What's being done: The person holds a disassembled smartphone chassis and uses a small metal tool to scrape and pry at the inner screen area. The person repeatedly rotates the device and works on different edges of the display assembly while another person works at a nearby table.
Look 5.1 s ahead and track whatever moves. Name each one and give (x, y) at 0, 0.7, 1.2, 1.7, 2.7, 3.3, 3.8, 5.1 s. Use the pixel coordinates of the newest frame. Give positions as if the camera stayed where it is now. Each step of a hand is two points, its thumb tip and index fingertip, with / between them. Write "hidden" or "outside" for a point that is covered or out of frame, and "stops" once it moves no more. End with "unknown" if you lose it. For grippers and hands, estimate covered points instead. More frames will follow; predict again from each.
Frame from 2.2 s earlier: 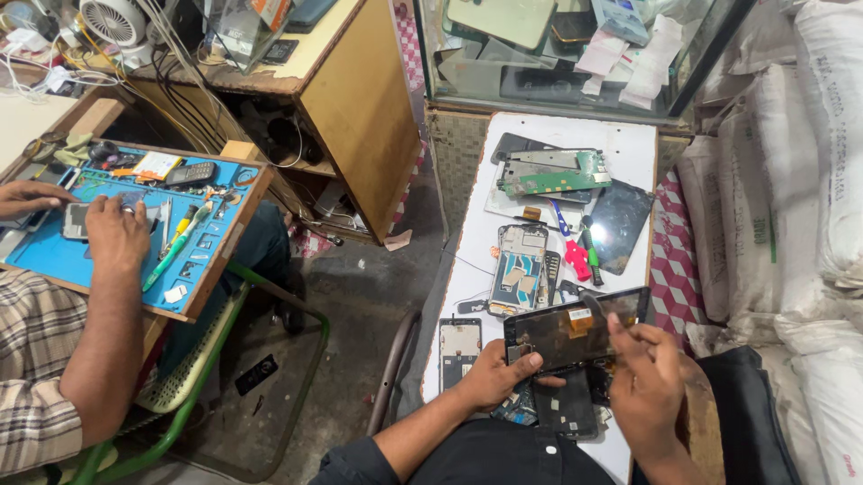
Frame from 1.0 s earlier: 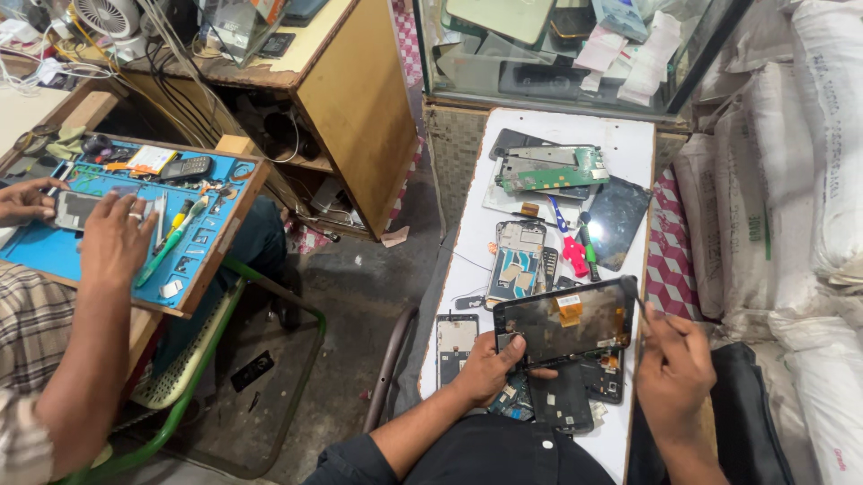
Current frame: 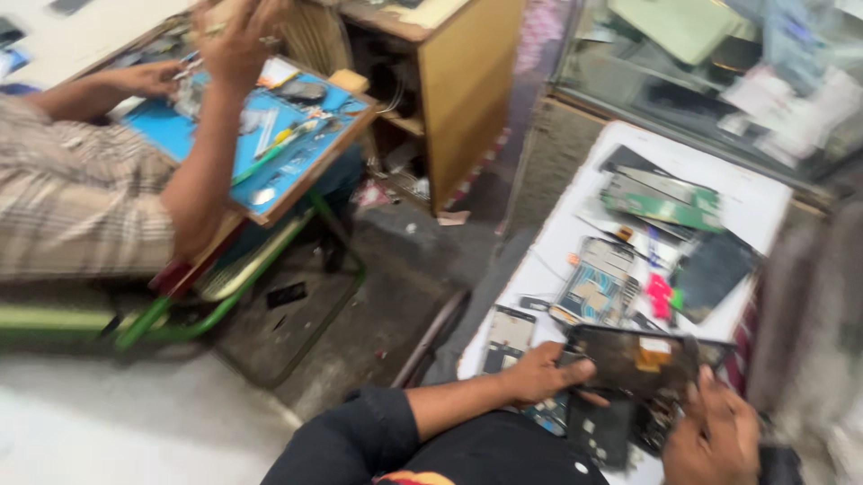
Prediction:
black-framed display assembly with orange flex cable: (645, 366) (640, 357) (631, 355) (636, 359) (629, 355) (612, 332) (616, 332) (622, 333)
small metal-handled tool with dark tip: (701, 369) (699, 362) (717, 359) (697, 369) (725, 366) (706, 360) (711, 361) (722, 359)
left hand: (587, 366)/(605, 361) (581, 359)/(601, 358) (579, 356)/(601, 357) (583, 358)/(604, 365) (578, 354)/(598, 356) (559, 327)/(588, 335) (562, 334)/(590, 334) (567, 332)/(595, 333)
right hand: (699, 388)/(707, 373) (700, 386)/(706, 373) (708, 385)/(721, 364) (699, 393)/(708, 366) (724, 395)/(730, 367) (709, 394)/(717, 366) (718, 393)/(726, 367) (720, 381)/(735, 357)

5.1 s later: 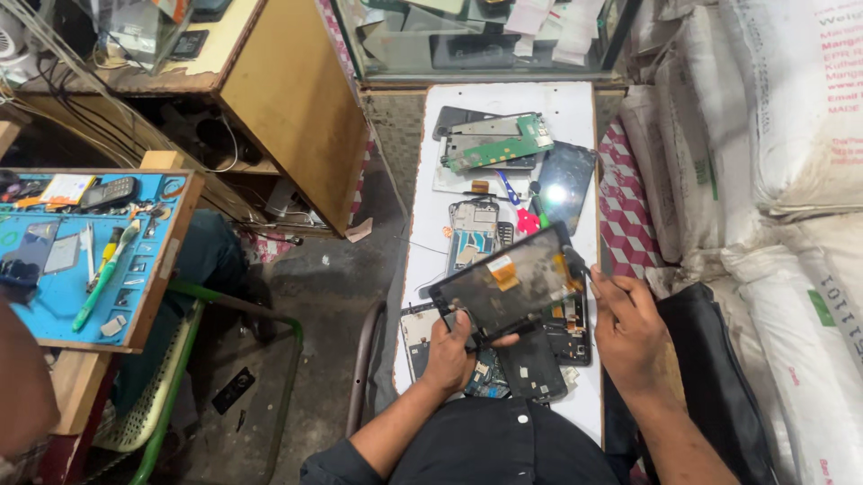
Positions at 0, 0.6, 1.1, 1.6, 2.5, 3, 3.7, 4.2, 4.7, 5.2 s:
small metal-handled tool with dark tip: (588, 271) (594, 264) (595, 263) (584, 258) (526, 291) (485, 305) (549, 276) (541, 305) (553, 289) (573, 281)
left hand: (460, 309)/(490, 296) (459, 301)/(486, 292) (473, 303)/(494, 293) (490, 310)/(506, 301) (497, 315)/(508, 308) (492, 316)/(506, 310) (487, 318)/(501, 310) (482, 318)/(496, 313) stops
right hand: (595, 289)/(594, 265) (605, 282)/(599, 258) (605, 283)/(601, 257) (587, 285)/(581, 258) (535, 308)/(520, 286) (517, 313)/(486, 294) (560, 289)/(554, 271) (554, 320)/(544, 304) (563, 317)/(556, 293) (585, 306)/(582, 282)

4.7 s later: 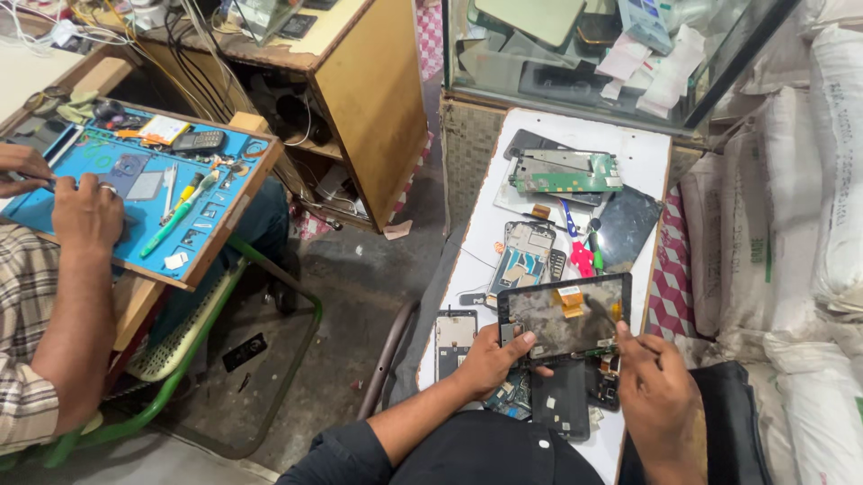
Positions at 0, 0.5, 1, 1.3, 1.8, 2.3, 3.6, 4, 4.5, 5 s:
small metal-handled tool with dark tip: (614, 319) (634, 317) (639, 314) (636, 316) (640, 316) (631, 316) (639, 320) (638, 320) (647, 311) (657, 315)
left hand: (530, 334)/(545, 331) (530, 334)/(544, 334) (531, 336)/(544, 334) (529, 335)/(543, 333) (526, 332)/(544, 333) (520, 327)/(541, 324) (518, 327)/(541, 325) (517, 324)/(538, 327) (513, 321)/(534, 323) (511, 314)/(532, 315)
right hand: (618, 349)/(617, 324) (641, 343)/(643, 319) (643, 341)/(648, 318) (643, 343)/(648, 317) (641, 345)/(644, 318) (637, 344)/(637, 323) (646, 346)/(640, 320) (653, 343)/(644, 321) (661, 338)/(654, 312) (662, 338)/(661, 313)

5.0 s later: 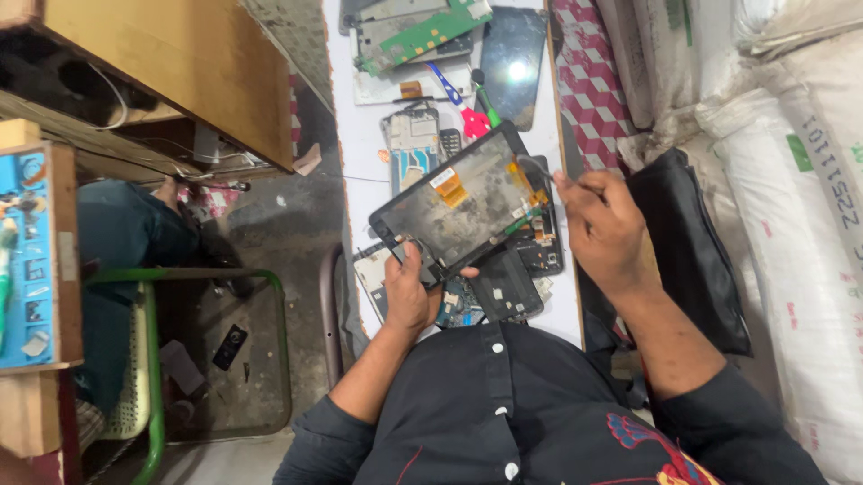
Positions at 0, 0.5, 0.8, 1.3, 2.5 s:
black-framed display assembly with orange flex cable: (458, 206) (460, 211) (459, 216) (448, 223) (459, 227)
small metal-handled tool with dark tip: (552, 178) (541, 186) (541, 192) (530, 184) (499, 159)
left hand: (408, 241)/(436, 227) (418, 254)/(436, 230) (418, 248)/(429, 237) (400, 234)/(381, 209) (414, 249)/(376, 219)
right hand: (565, 199)/(553, 175) (562, 207)/(548, 182) (557, 214)/(547, 190) (557, 222)/(534, 185) (512, 175)/(503, 152)

